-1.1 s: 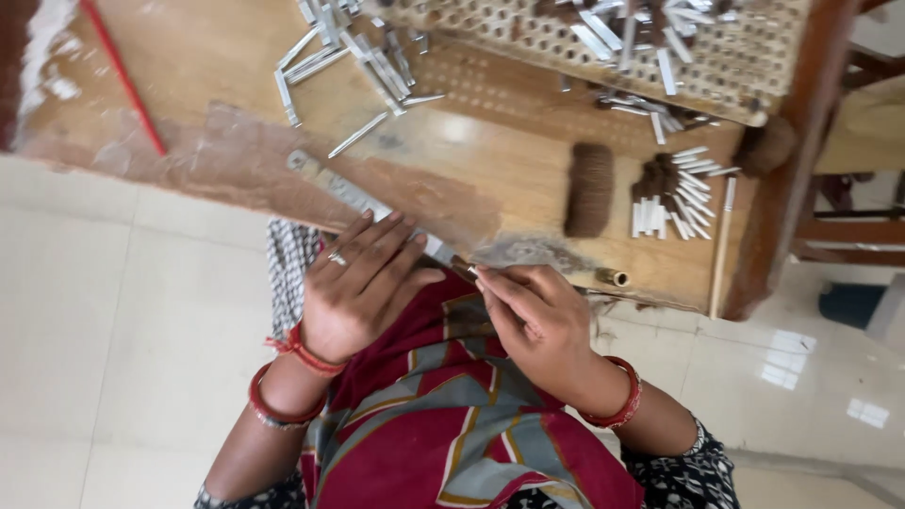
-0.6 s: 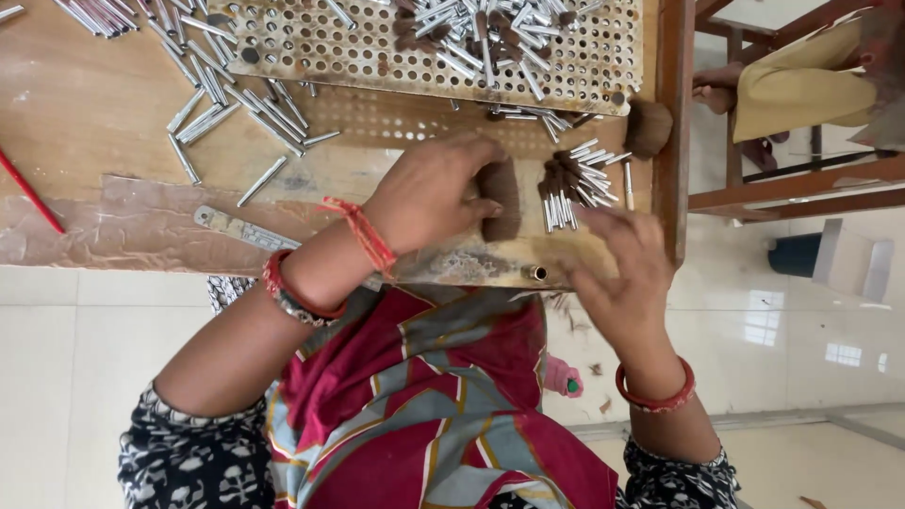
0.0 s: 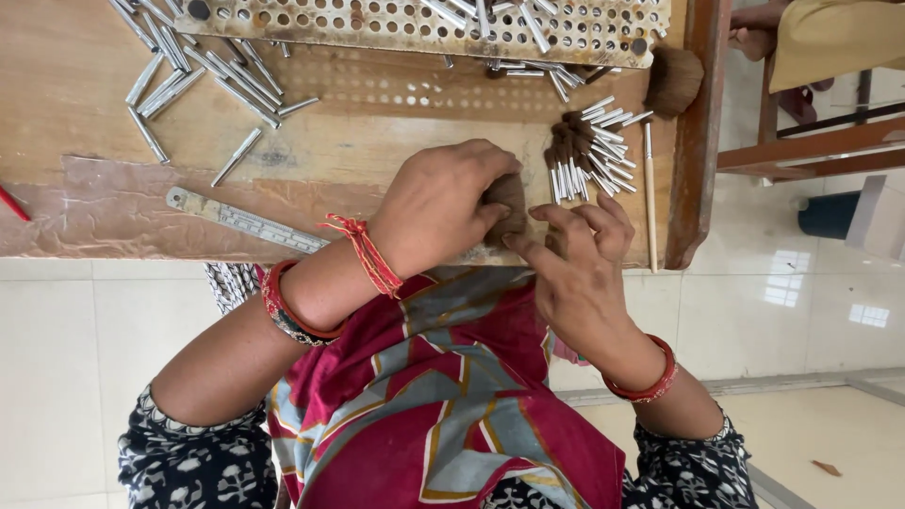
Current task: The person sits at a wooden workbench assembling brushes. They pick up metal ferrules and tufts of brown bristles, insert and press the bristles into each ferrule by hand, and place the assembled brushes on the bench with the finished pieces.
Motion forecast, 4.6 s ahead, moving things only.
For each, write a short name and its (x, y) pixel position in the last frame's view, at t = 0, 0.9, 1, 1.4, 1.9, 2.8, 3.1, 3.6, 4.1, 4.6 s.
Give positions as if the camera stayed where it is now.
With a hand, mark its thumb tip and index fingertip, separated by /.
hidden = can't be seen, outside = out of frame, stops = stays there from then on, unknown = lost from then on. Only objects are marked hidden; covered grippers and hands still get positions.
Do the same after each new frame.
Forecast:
large bundle of brown bristles: (505, 202) (511, 189) (510, 191) (511, 191) (515, 190) (508, 178) (494, 158) stops
small tuft of brown bristles: hidden (512, 235) (512, 239) (514, 232) (511, 234) (507, 252) (501, 251) (512, 277) (536, 271) (579, 263)
left hand: (495, 211)/(510, 168) (504, 209)/(526, 129) (502, 207)/(526, 125) (504, 220)/(528, 127) (498, 214)/(528, 132) (518, 206)/(531, 130) (470, 236)/(467, 192) (495, 289)/(499, 274) (526, 293)/(526, 292) (551, 265)/(542, 242)
right hand: (549, 263)/(512, 241) (518, 251)/(513, 233) (523, 254)/(515, 239) (522, 248)/(516, 238) (527, 250)/(515, 235) (521, 264)/(513, 245) (522, 281)/(510, 254) (521, 284)/(522, 281) (539, 301)/(543, 281) (601, 266)/(605, 262)

